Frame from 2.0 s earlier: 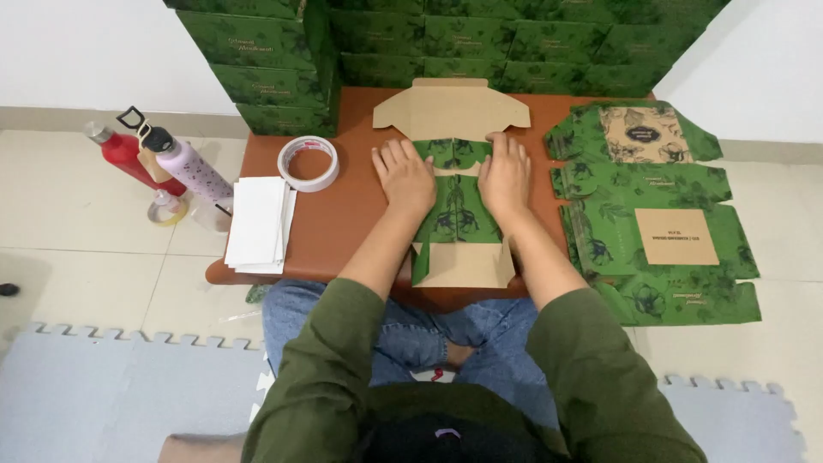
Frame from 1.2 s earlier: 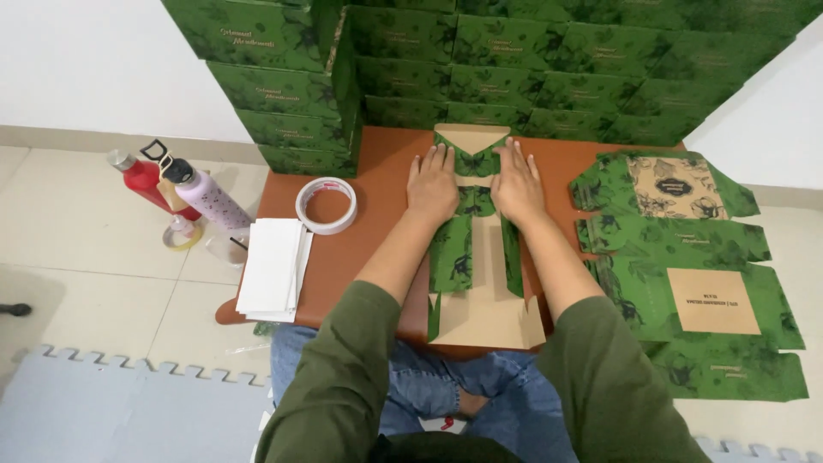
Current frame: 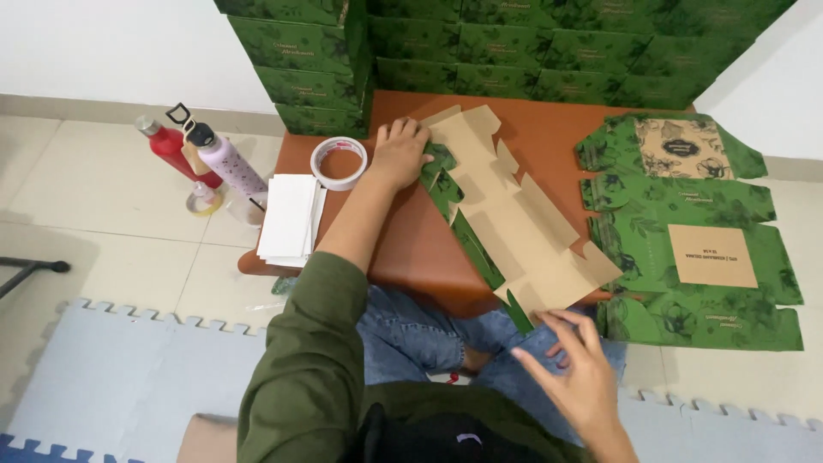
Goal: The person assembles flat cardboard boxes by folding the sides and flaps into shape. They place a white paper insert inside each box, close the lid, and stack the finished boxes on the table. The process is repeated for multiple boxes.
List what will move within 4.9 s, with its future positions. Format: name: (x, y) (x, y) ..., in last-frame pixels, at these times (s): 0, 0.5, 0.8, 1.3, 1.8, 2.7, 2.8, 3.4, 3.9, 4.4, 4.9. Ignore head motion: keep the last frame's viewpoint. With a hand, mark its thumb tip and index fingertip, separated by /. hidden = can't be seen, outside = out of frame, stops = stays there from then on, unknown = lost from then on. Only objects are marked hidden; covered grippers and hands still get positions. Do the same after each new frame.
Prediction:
green floral cardboard box: (504, 216) (484, 211) (466, 225) (456, 221) (448, 216) (516, 231) (511, 224) (469, 210) (468, 217) stops
left hand: (430, 154)/(426, 139) (380, 183)/(373, 182) (351, 253)/(357, 216) (477, 267)/(476, 267) (477, 267)/(478, 266) (450, 264)/(473, 272) (445, 250)/(458, 253) (454, 316)/(446, 310) (437, 298)/(428, 300) (436, 297)/(432, 298) (450, 291)/(447, 295)
right hand: (520, 352)/(535, 316) (576, 310)/(572, 304) (582, 290)/(576, 287) (551, 284)/(550, 281) (531, 277)/(527, 277) (608, 311)/(595, 300) (600, 316)/(589, 302) (493, 298)/(478, 277) (476, 284)/(479, 277) (476, 272)/(471, 271) (478, 271)/(470, 278)

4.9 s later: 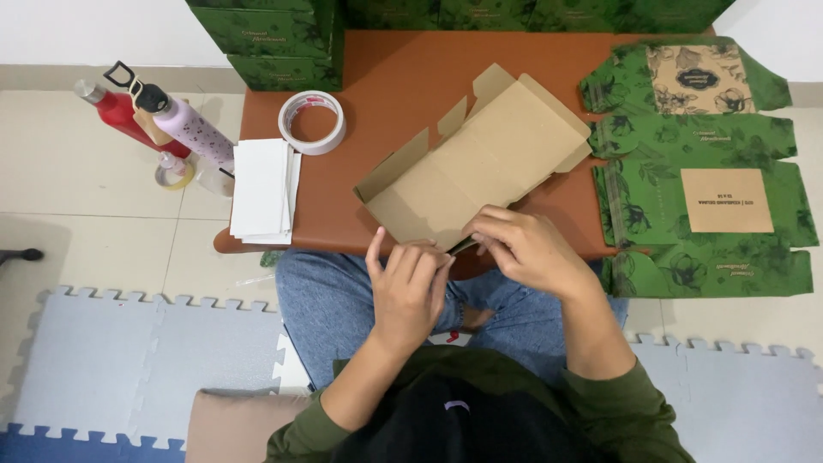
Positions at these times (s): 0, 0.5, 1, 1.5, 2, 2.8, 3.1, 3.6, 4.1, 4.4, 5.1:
green floral cardboard box: (465, 175) (468, 173) (463, 169) (467, 164) (472, 163) (475, 170) (472, 169) (473, 166) (491, 167) (492, 150) (497, 145)
left hand: (449, 258)/(446, 263) (451, 251)/(449, 249) (452, 252)/(451, 249) (455, 253)/(453, 252) (458, 250)/(455, 249) (474, 293)/(485, 270) (455, 239)/(463, 224) (471, 235)/(475, 237) (481, 269)/(474, 230) (452, 221)/(446, 216) (242, 250)/(225, 224)
right hand: (478, 234)/(470, 242) (547, 198)/(530, 194) (489, 227)/(480, 228) (489, 223)/(480, 230) (478, 233)/(468, 242) (495, 266)/(493, 243) (512, 249)/(498, 241) (510, 248)/(497, 243) (510, 266)/(519, 225) (524, 233)/(519, 205) (270, 240)/(260, 226)

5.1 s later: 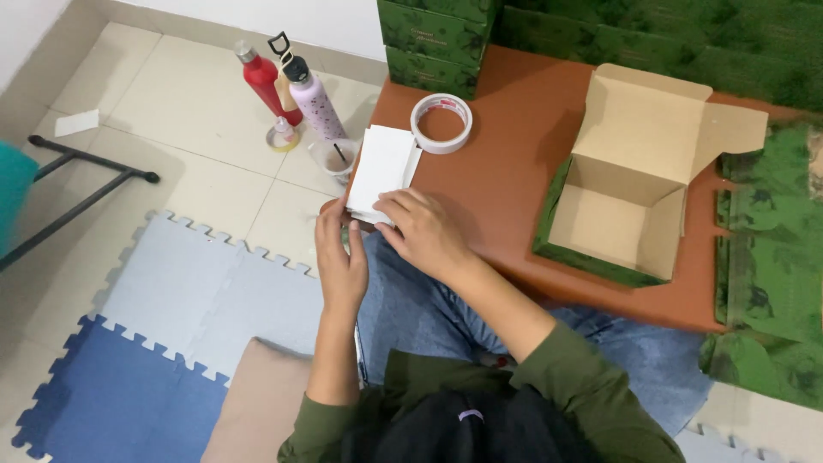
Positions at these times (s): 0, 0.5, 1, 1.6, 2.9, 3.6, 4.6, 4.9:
green floral cardboard box: (625, 188) (625, 188) (625, 188) (625, 188) (617, 190) (642, 216) (649, 227) (655, 229)
white paper insert: (382, 170) (381, 166) (381, 169) (507, 238) (594, 221) (620, 223) hidden hidden
left hand: (354, 223)/(347, 196) (351, 224)/(345, 197) (355, 222)/(335, 193) (456, 246)/(437, 197) (569, 196)/(576, 196) (582, 152)/(575, 130) (554, 228)/(586, 181) (554, 250)/(587, 218)
right hand: (381, 221)/(376, 206) (388, 202)/(381, 199) (408, 176)/(400, 170) (555, 261)/(597, 232) (633, 214)/(627, 224) (720, 218)/(749, 189) (694, 278)/(709, 216) (708, 279)/(721, 247)

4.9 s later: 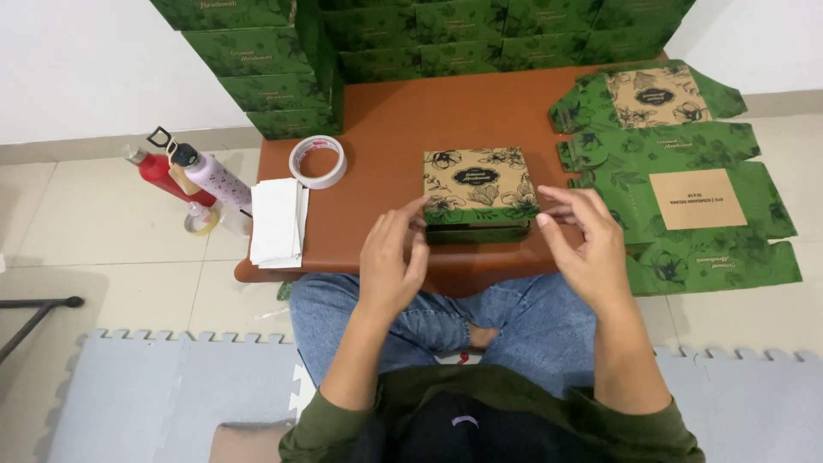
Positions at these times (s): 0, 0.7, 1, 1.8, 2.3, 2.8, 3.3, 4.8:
green floral cardboard box: (477, 190) (476, 191) (461, 180) (379, 90) stops
green floral cardboard box: (682, 175) (682, 175) (682, 175) (682, 175) (682, 175) (682, 175) (682, 175) (670, 189)
left hand: (418, 235)/(431, 200) (438, 235)/(430, 225) (420, 215)/(415, 220) (338, 114)/(342, 116) (338, 119)/(341, 116) (443, 227)/(430, 194) (494, 253)/(499, 216) (611, 273)/(597, 198)
right hand: (544, 217)/(540, 188) (528, 222)/(523, 218) (508, 214)/(506, 210) (420, 113)/(413, 109) (418, 114)/(410, 106) (433, 180)/(453, 145) (516, 304)/(520, 258) (613, 301)/(628, 259)

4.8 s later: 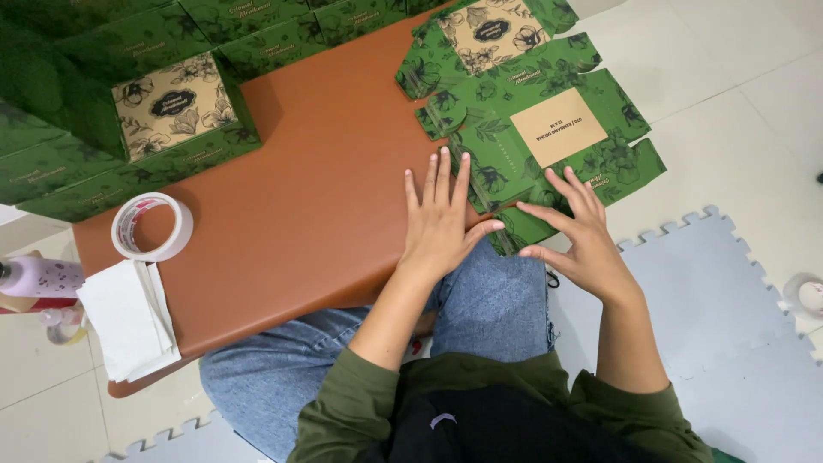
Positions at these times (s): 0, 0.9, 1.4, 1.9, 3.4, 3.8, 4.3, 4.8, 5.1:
green floral cardboard box: (540, 112) (541, 109) (608, 15) (406, 197) (358, 207) (359, 208) (353, 226) (358, 216) (344, 220)
left hand: (506, 226)/(466, 155) (506, 223)/(456, 159) (494, 218)/(448, 150) (371, 318)/(383, 300) (308, 305)/(325, 271) (326, 325)/(318, 273) (284, 308)/(272, 296) (289, 261)/(241, 237) (274, 261)/(226, 240)
right hand: (515, 254)/(515, 207) (567, 227)/(558, 192) (741, 3)/(749, 89) (502, 243)/(525, 220) (355, 312)/(358, 253) (424, 284)/(369, 259) (459, 226)/(466, 187) (391, 248)/(386, 215) (283, 322)/(269, 281)

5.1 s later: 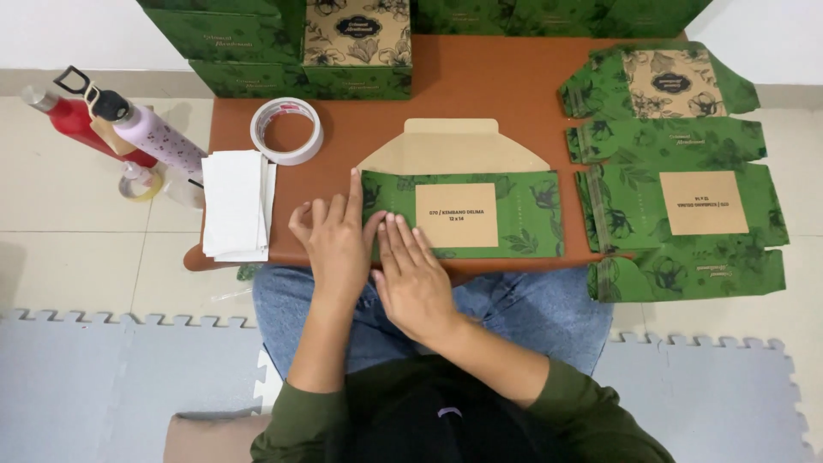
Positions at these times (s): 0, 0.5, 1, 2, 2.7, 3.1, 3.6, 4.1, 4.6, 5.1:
green floral cardboard box: (457, 202) (464, 198) (463, 201) (460, 206) (482, 212) (529, 214) (453, 245) (454, 246) (459, 245) (454, 184)
left hand: (383, 211)/(356, 174) (386, 192)/(369, 149) (464, 222)/(435, 174) (472, 243)/(467, 192) (459, 275)/(506, 221) (470, 237)/(482, 237) (438, 305)/(458, 289) (436, 303)/(456, 289) (442, 302)/(460, 287) (481, 261)/(480, 233)
right hand: (372, 270)/(377, 228) (514, 236)/(524, 197) (478, 280)/(509, 237) (489, 209)/(510, 176) (561, 236)/(566, 240) (627, 197)/(656, 161) (497, 280)/(490, 225) (427, 213)/(442, 164) (527, 291)/(524, 259) (526, 97)/(524, 92)

